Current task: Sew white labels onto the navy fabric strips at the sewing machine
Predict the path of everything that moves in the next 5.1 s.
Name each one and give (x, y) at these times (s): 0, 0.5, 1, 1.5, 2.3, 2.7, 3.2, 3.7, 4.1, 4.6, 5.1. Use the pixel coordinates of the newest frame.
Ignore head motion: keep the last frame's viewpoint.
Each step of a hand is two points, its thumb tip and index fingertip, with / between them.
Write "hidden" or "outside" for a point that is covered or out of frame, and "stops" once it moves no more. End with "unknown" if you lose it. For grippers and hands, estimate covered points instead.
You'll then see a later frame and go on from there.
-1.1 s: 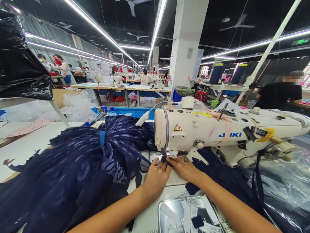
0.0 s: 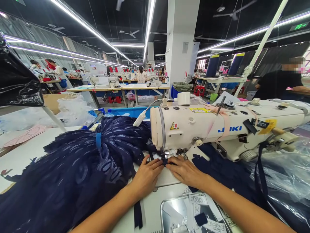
navy fabric strip: (138, 214) (138, 214) (138, 214) (138, 214) (138, 214) (138, 214) (138, 214) (138, 214) (140, 201) (168, 228) (178, 186)
left hand: (154, 174)/(166, 168) (155, 172)/(165, 167) (153, 168)/(164, 163) (156, 162)/(157, 158) (156, 160)/(159, 158) (157, 160)/(159, 158) (158, 157)/(159, 155) (157, 157)/(158, 155) (142, 192)/(146, 187) (155, 190)/(160, 197) (155, 175)/(167, 177)
right hand: (172, 169)/(165, 167) (172, 168)/(166, 166) (169, 170)/(165, 162) (170, 168)/(170, 160) (178, 170)/(174, 172) (176, 171)/(173, 171) (175, 170)/(172, 170) (179, 163)/(173, 163) (184, 160)/(175, 159) (192, 174)/(193, 178) (208, 197)/(209, 201)

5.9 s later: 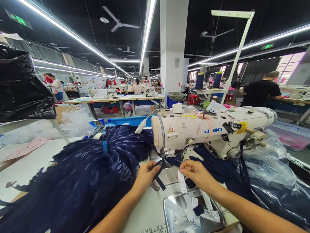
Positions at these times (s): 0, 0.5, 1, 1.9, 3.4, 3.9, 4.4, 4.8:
navy fabric strip: (157, 171) (154, 172) (158, 170) (171, 159) (159, 174) (162, 172) (163, 172) (160, 171)
white printed label: (182, 181) (158, 168) (161, 163) hidden hidden hidden hidden hidden
left hand: (164, 166)/(161, 170) (161, 162)/(161, 170) (163, 166)/(163, 168) (167, 166)/(165, 172) (159, 176)/(157, 181) (161, 175)/(161, 178) (161, 177)/(160, 181) (160, 179)/(158, 181)
right hand: (178, 170)/(180, 173) (161, 159)/(163, 162) (162, 160)/(164, 163) (186, 149)/(184, 146) (171, 170)/(171, 174) (169, 170)/(168, 174) (168, 170)/(167, 174) (171, 177)/(165, 177)

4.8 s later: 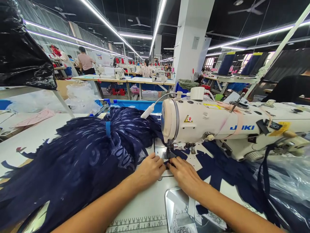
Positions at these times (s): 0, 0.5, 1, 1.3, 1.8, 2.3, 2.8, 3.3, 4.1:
navy fabric strip: (166, 164) (169, 154) (169, 152) (168, 152) (168, 151) (163, 153) (167, 153) stops
small navy fabric tab: (168, 164) (170, 157) (171, 155) (170, 155) (170, 153) (168, 154) (169, 153) stops
left hand: (163, 168)/(160, 170) (169, 168)/(171, 169) (170, 165)/(172, 166) (171, 163)/(173, 164) (170, 159)/(172, 161) (151, 155)/(159, 153) (164, 159)/(167, 159) (164, 163)/(168, 161) (161, 168)/(168, 157)
right hand: (174, 168)/(168, 167) (179, 161)/(171, 157) (181, 159)/(171, 154) (181, 158)/(170, 153) (180, 156)/(170, 150) (175, 163)/(170, 158) (176, 160)/(169, 158) (178, 161)/(170, 159) (175, 161)/(170, 156)

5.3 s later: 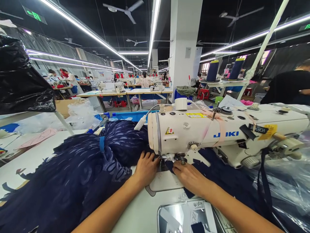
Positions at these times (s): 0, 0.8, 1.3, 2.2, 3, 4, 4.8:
tied bundle of navy fabric pieces: (83, 170) (83, 170) (83, 170) (58, 192) (67, 183) stops
navy fabric strip: hidden hidden hidden hidden (134, 195) (172, 176) (163, 184)
left hand: (156, 165)/(159, 161) (158, 162)/(160, 158) (157, 164)/(159, 159) (110, 206)/(118, 200) (125, 187)/(141, 179) (169, 173)/(172, 174) (169, 185)/(165, 189)
right hand: (179, 173)/(175, 175) (175, 174)/(170, 175) (178, 168)/(173, 167) (154, 188)/(147, 182) (143, 164)/(140, 162) outside (169, 186)/(170, 186)

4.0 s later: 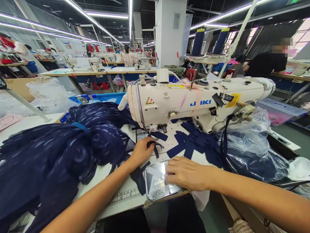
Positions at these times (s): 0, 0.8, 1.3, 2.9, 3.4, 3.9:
navy fabric strip: (155, 145) (144, 149) (145, 150) (152, 139) (147, 146) (147, 146)
white printed label: hidden (145, 154) (147, 147) hidden hidden hidden
left hand: (152, 143)/(155, 144) (149, 148)/(147, 153) (150, 149)/(147, 154) (148, 142)/(151, 147) (146, 149)/(143, 151) (146, 150)/(143, 152)
right hand: (174, 181)/(174, 184) (149, 148)/(151, 150) (149, 145)/(151, 148) (179, 121)/(175, 123) (173, 128)/(172, 131) (161, 147)/(161, 144)

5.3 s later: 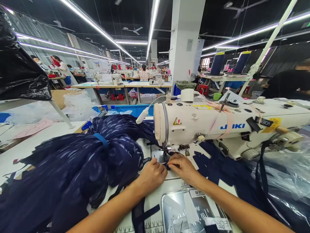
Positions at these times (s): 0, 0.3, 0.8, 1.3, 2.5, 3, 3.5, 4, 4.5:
navy fabric strip: (166, 166) (164, 166) (166, 156) (166, 155) (164, 155) (164, 155) (164, 155) (161, 152) (163, 155)
small navy fabric tab: (168, 166) (165, 166) (168, 159) (167, 157) (166, 155) (166, 155) (166, 155) hidden hidden
left hand: (165, 169)/(162, 172) (162, 172)/(159, 174) (168, 169)/(169, 171) (168, 167)/(170, 168) (159, 166)/(167, 160) (156, 167)/(166, 162) (154, 164)/(165, 159) (157, 158)/(161, 155) (158, 155)/(162, 152)
right hand: (170, 165)/(167, 168) (172, 171)/(167, 171) (177, 163)/(167, 159) (178, 161)/(168, 157) (171, 166)/(166, 161) (172, 166)/(166, 160) (170, 165)/(166, 157) (170, 158)/(169, 152) (179, 165)/(176, 165)

